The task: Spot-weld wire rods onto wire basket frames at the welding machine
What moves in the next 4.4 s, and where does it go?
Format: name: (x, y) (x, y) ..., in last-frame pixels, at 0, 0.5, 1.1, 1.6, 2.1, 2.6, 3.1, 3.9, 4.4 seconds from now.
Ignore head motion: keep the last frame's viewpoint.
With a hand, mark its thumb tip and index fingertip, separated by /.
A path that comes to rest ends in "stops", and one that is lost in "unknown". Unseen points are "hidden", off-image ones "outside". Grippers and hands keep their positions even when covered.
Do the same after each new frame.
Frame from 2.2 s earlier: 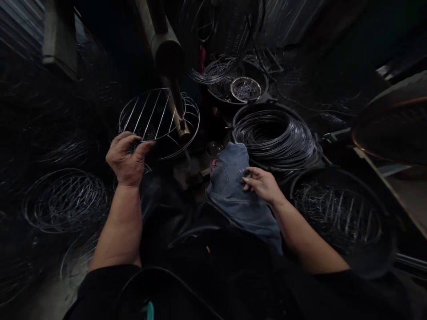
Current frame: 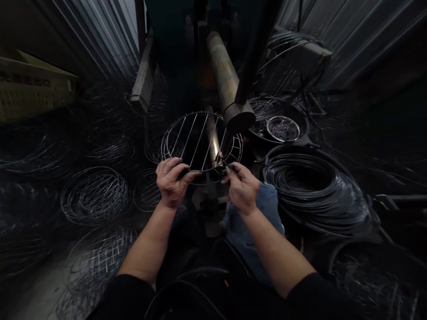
round wire basket frame: (202, 145) (203, 144) (201, 145) (204, 148) (202, 151) (202, 156) (205, 150) (204, 148) (205, 144)
short wire rod: hidden hidden hidden hidden (266, 217) (241, 197) (222, 172) (221, 169) (223, 163)
left hand: (196, 172)/(188, 168) (196, 169)/(188, 164) (195, 166)/(187, 161) (196, 166)/(188, 161) (192, 167)/(187, 164) (207, 178)/(198, 178) (213, 175)/(203, 175) (213, 173)/(205, 173) (213, 166)/(204, 167)
right hand: (228, 168)/(226, 167) (228, 165)/(226, 164) (227, 164)/(224, 163) (228, 162)/(226, 162) (267, 217)/(269, 215) (243, 201)/(241, 197) (225, 175)/(222, 174) (222, 173)/(221, 170) (224, 168)/(223, 166)

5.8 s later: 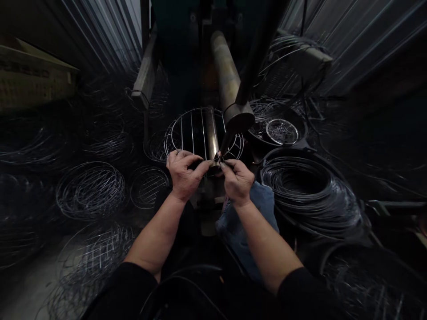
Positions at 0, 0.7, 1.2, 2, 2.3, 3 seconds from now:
round wire basket frame: (204, 140) (204, 146) (196, 150) (202, 146) stops
short wire rod: hidden hidden (266, 213) (220, 167) (220, 163) (220, 162)
left hand: (210, 160)/(203, 162) (199, 164)/(191, 152) (195, 169)/(190, 167) (203, 172)/(197, 169) (203, 168)/(197, 166) (203, 162)/(198, 161)
right hand: (222, 164)/(221, 163) (253, 188)/(252, 186) (264, 213)/(265, 211) (222, 167)/(220, 165) (222, 165)/(221, 163) (223, 163)/(222, 163)

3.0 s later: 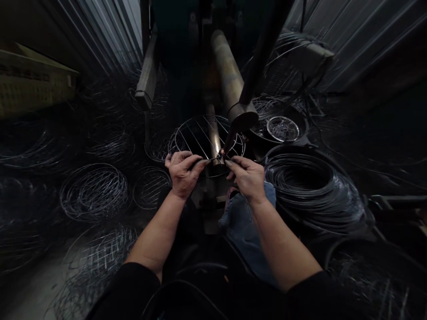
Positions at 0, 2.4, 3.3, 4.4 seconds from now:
round wire basket frame: (206, 143) (213, 151) (210, 151) (205, 140)
short wire rod: hidden hidden (226, 171) (223, 159)
left hand: (206, 160)/(201, 159) (203, 162)/(199, 157) (216, 173)/(214, 173) (214, 159)/(211, 160)
right hand: (227, 160)/(225, 161) (352, 263)/(357, 268) (229, 173)/(226, 172) (224, 159)/(223, 158)

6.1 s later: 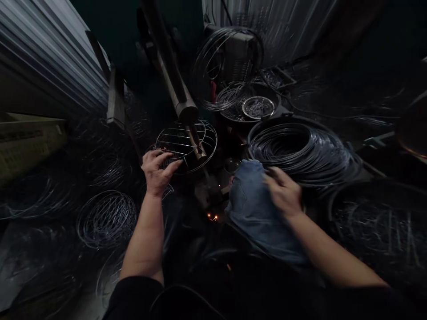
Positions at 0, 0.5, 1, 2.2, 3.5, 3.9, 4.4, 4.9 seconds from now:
short wire rod: hidden hidden hidden (267, 193) (210, 158) (198, 156) (209, 161) (205, 160)
left hand: (180, 160)/(173, 155) (177, 160)/(172, 160) (181, 163)/(175, 164) (192, 169)/(186, 169) (194, 168)/(189, 168) (188, 166)/(182, 168) stops

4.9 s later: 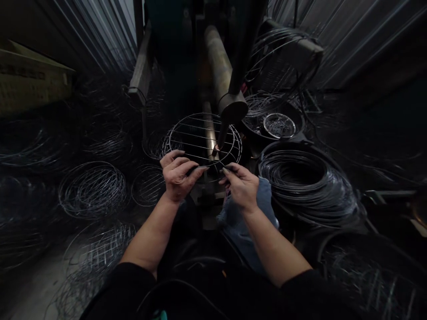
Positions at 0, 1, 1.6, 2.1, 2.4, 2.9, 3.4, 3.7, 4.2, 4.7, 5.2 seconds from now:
short wire rod: (222, 166) (219, 160) (221, 155) (221, 155) (222, 155) (220, 157) (223, 156) (223, 155) hidden hidden hidden
short wire rod: hidden hidden hidden hidden hidden hidden hidden hidden hidden (261, 202) (215, 163)
left hand: (205, 167)/(198, 166) (203, 164)/(195, 162) (203, 162)/(197, 160) (203, 160)/(196, 159) (203, 159)/(197, 159) (202, 158)/(195, 158) (202, 157)/(196, 156) (203, 157)/(195, 157) (201, 159)/(193, 150) (195, 165)/(188, 152) (204, 168)/(195, 159)
right hand: (224, 168)/(224, 169) (220, 164)/(222, 163) (222, 161)/(225, 160) (222, 160)/(224, 158) (222, 159)/(225, 158) (222, 160)/(222, 158) (225, 158)/(224, 156) (225, 158)/(224, 157) (238, 155)/(238, 155) (262, 202)/(265, 203) (217, 166)/(212, 168)

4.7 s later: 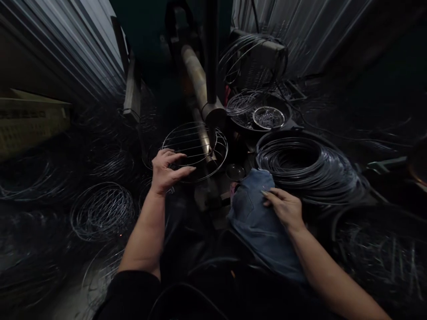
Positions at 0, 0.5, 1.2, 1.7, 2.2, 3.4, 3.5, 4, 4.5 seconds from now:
round wire basket frame: (195, 151) (192, 150) (191, 142) (193, 141) (189, 139) (194, 138) (195, 138) (195, 139) (198, 142)
short wire rod: (263, 192) (212, 163) (215, 158) (215, 158) (211, 154) (216, 157) stops
left hand: (193, 168)/(185, 157) (203, 169)/(193, 162) (204, 162)/(193, 156) (206, 161)/(195, 155) (204, 161)/(192, 155) (206, 160)/(195, 153) (206, 159)/(195, 152) (205, 158)/(194, 150) (205, 156)/(195, 149)
right hand: (264, 192)/(268, 192) (214, 165)/(210, 167) (218, 160)/(216, 160) (214, 160)/(212, 158) (212, 157)/(213, 158) (217, 159)/(218, 159) stops

